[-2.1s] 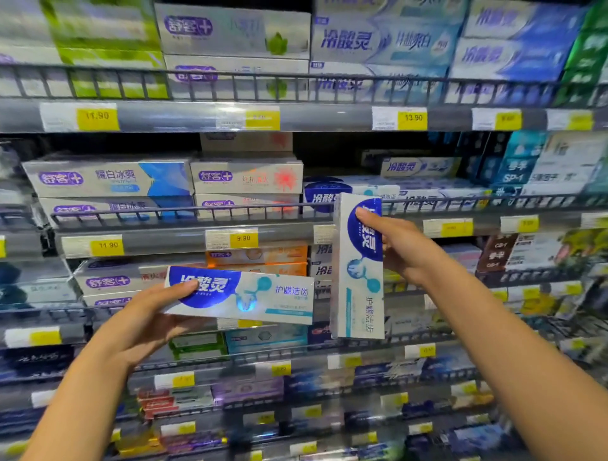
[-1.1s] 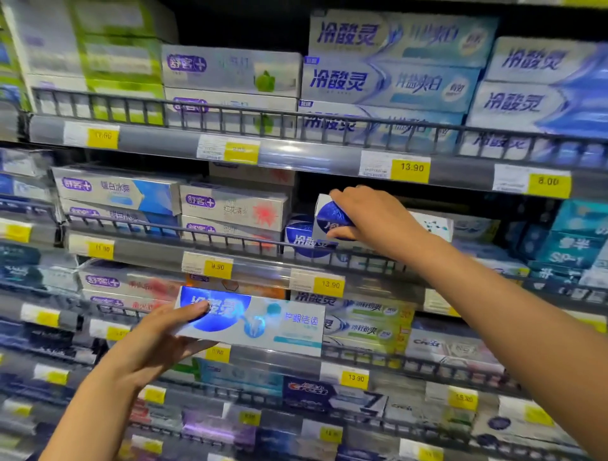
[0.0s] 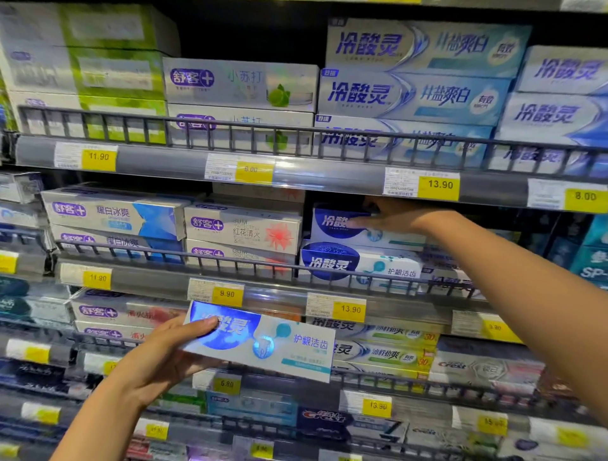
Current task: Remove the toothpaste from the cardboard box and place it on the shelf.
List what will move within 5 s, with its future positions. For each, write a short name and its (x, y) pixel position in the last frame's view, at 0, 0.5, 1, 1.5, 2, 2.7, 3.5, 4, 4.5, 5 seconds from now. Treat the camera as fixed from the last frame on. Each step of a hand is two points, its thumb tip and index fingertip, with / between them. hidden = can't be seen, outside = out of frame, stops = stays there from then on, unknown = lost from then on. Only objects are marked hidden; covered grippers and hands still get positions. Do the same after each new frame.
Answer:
white toothpaste box with dark blue logo patch: (259, 341) (256, 339) (275, 324) (348, 285) (392, 242) (372, 237) (370, 236) (373, 240) hidden hidden
left hand: (217, 342)/(233, 327) (213, 342)/(230, 325) (235, 326)/(246, 314) (302, 277)/(296, 273) (347, 247)/(336, 212) (318, 228)/(326, 206) (316, 238)/(321, 201) (344, 362)/(316, 327) outside outside
right hand: (345, 221)/(353, 200) (342, 223)/(346, 200) (352, 226)/(366, 195) (406, 284)/(394, 261) (432, 240)/(438, 219) (410, 239)/(421, 221) (405, 245)/(421, 216) (393, 369)/(418, 321) outside outside

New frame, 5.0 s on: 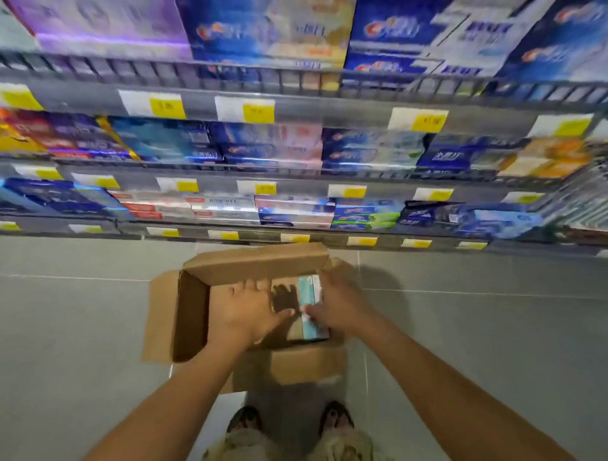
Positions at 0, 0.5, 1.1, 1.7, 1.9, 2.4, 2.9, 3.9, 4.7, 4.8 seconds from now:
white and teal toothpaste box with yellow corner: (307, 308) (307, 308) (305, 311) (298, 312) (297, 310) (282, 313) (279, 310) (262, 316) stops
white and teal toothpaste box with yellow corner: (320, 304) (320, 304) (320, 304) (320, 304) (320, 304) (320, 304) (320, 304) (308, 313) (299, 313) (295, 315)
left hand: (294, 306)/(269, 280) (278, 304)/(262, 283) (280, 297)/(262, 279) (280, 300)/(262, 283) (280, 302)/(263, 284) (277, 289)/(277, 291) (273, 288)/(271, 288) (259, 304)/(262, 291) (261, 292)/(261, 288) (260, 299)/(261, 289)
right hand: (298, 306)/(315, 269) (289, 302)/(299, 281) (300, 307)/(312, 287) (293, 312)/(297, 284) (292, 310)/(298, 281) (285, 304)/(275, 301) (294, 301)/(313, 281) (290, 302)/(313, 280) (299, 303)/(314, 280) (295, 310)/(308, 282)

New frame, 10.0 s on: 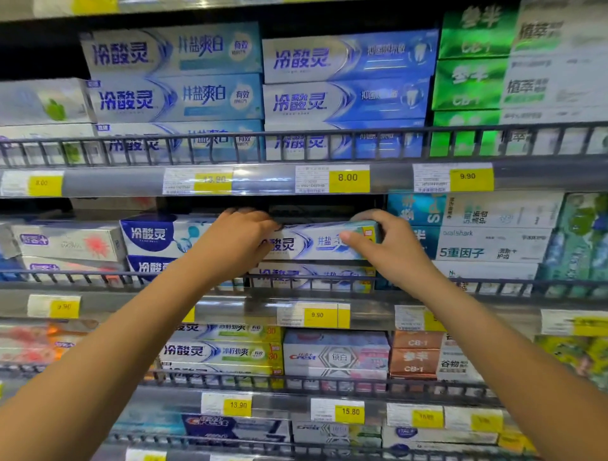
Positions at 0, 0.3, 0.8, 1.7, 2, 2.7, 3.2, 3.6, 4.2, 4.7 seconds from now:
white and teal toothpaste box with yellow corner: (315, 241) (309, 248) (309, 247) (307, 248) (337, 247) stops
left hand: (274, 241)/(280, 221) (277, 238)/(284, 223) (282, 237)/(278, 232) (268, 243)/(271, 206) (203, 250)/(203, 209) (134, 242)/(146, 217) (139, 239)/(149, 212) (111, 242)/(126, 209) (31, 247)/(42, 222) (38, 242)/(52, 218)
right hand: (341, 230)/(347, 219) (337, 250)/(339, 229) (334, 245)/(331, 226) (300, 246)/(301, 207) (225, 245)/(234, 201) (199, 238)/(220, 212) (200, 236)/(220, 209) (168, 242)/(193, 202) (86, 242)/(103, 210) (94, 245)/(112, 225)

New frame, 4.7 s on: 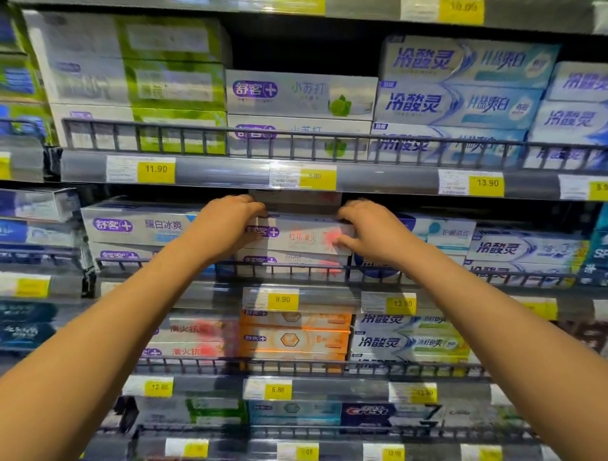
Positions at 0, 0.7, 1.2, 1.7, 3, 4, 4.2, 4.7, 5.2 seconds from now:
left hand: (263, 234)/(267, 210) (261, 233)/(264, 210) (214, 247)/(214, 207) (141, 236)/(147, 208) (144, 229)/(150, 201) (54, 232)/(59, 196) (8, 219)/(3, 189) outside outside
right hand: (332, 239)/(336, 220) (329, 237)/(331, 211) (238, 236)/(244, 195) (195, 234)/(205, 211) (195, 232)/(203, 205) (83, 222)/(107, 183) (49, 215)/(68, 175) (45, 240)/(63, 191) (49, 239)/(68, 188)

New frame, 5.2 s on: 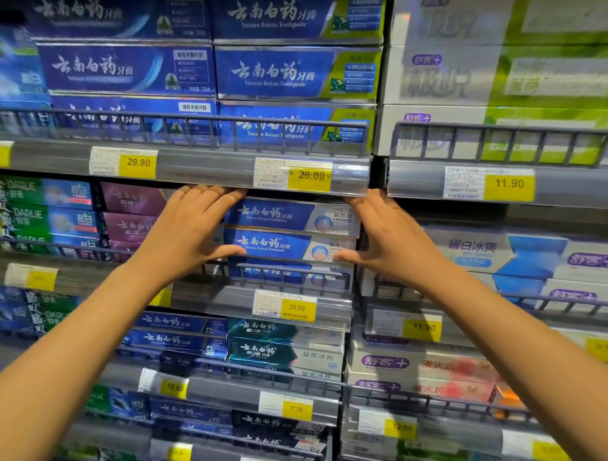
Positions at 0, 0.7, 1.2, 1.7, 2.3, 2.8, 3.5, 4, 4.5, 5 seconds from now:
left hand: (247, 250)/(232, 196) (238, 252)/(234, 192) (242, 249)/(234, 194) (238, 249)/(226, 192) (183, 248)/(161, 192) (137, 244)/(133, 190) (122, 230)/(113, 194) (121, 230)/(112, 199) (119, 226)/(112, 194) (175, 288)/(154, 229)
right hand: (333, 259)/(345, 201) (336, 253)/(344, 190) (336, 252)/(348, 194) (336, 251)/(351, 201) (255, 264)/(260, 210) (222, 242)/(224, 197) (212, 220)/(223, 192) (218, 224)/(221, 191) (182, 238)/(187, 204) (202, 303)/(229, 247)

